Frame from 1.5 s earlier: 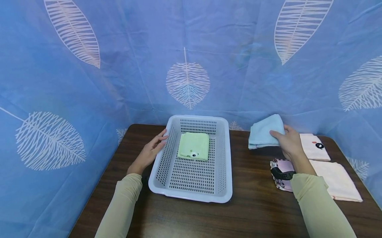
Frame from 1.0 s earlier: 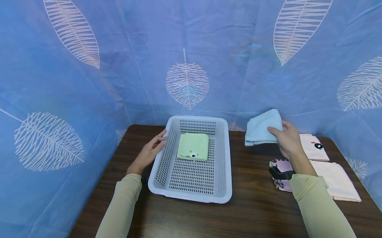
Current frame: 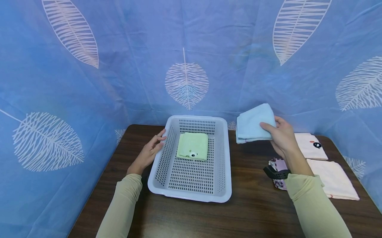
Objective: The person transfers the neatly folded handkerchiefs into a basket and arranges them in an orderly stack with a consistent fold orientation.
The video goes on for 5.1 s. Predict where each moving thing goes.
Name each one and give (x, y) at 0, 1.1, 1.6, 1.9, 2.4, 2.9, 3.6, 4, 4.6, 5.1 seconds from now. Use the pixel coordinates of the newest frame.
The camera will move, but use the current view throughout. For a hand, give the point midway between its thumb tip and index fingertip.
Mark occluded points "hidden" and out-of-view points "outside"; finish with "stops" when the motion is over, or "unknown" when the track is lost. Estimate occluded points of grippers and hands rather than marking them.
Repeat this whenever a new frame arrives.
light blue folded handkerchief: (255, 124) (234, 123) (227, 123) (223, 124) (216, 124) (211, 122) (202, 127) (197, 127) (192, 128) (192, 132)
right hand: (269, 118) (247, 117) (240, 117) (236, 118) (232, 117) (227, 115) (217, 121) (211, 122) (205, 123) (203, 129)

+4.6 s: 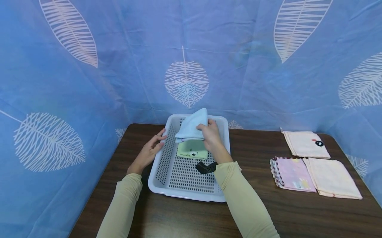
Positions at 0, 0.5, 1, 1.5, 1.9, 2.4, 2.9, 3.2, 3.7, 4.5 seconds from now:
light blue folded handkerchief: (193, 127) (192, 131) (191, 134) (189, 135) (188, 138) (191, 141) (193, 144) stops
right hand: (205, 122) (204, 127) (201, 130) (198, 132) (197, 135) (208, 136) (210, 138) (208, 139) (203, 136) (198, 125)

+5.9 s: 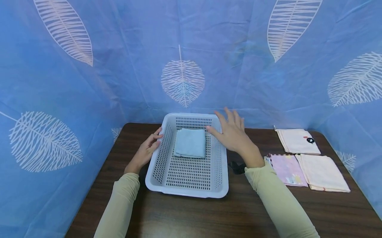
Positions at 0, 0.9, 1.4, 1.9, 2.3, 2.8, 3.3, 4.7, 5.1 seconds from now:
pink handkerchief with checkered trim: (286, 170) (286, 170) (286, 170) (286, 170) (286, 170) (286, 170) (286, 170) (279, 168) (277, 167)
right hand: (216, 119) (236, 123) (248, 126) (257, 133) (269, 136) (277, 145) (287, 155) (285, 167) (289, 166)

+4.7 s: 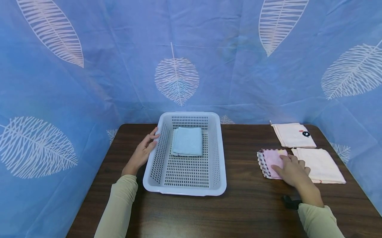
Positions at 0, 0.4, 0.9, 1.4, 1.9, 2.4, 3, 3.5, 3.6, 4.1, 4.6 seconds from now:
pink handkerchief with checkered trim: (275, 163) (273, 163) (273, 164) (274, 164) (272, 165) (274, 166) (273, 161) (270, 155) (269, 154) (267, 148) (263, 144)
right hand: (282, 161) (285, 161) (288, 160) (292, 159) (290, 160) (288, 159) (284, 152) (281, 147) (281, 146) (280, 140) (277, 135)

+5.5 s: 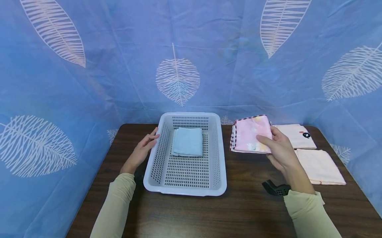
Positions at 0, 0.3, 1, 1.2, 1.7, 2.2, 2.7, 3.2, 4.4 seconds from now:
pink handkerchief with checkered trim: (251, 135) (245, 134) (227, 133) (223, 129) (213, 125) (205, 124) (198, 123) (192, 123) (186, 124)
right hand: (264, 129) (256, 129) (238, 127) (234, 123) (226, 120) (217, 119) (211, 118) (203, 118) (199, 119)

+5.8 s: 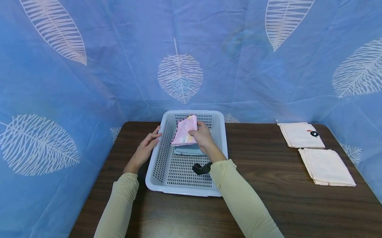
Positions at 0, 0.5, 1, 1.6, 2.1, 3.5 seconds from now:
pink handkerchief with checkered trim: (185, 131) (187, 135) (189, 138) stops
right hand: (196, 127) (199, 131) (201, 135) (204, 129) (205, 124) (221, 114)

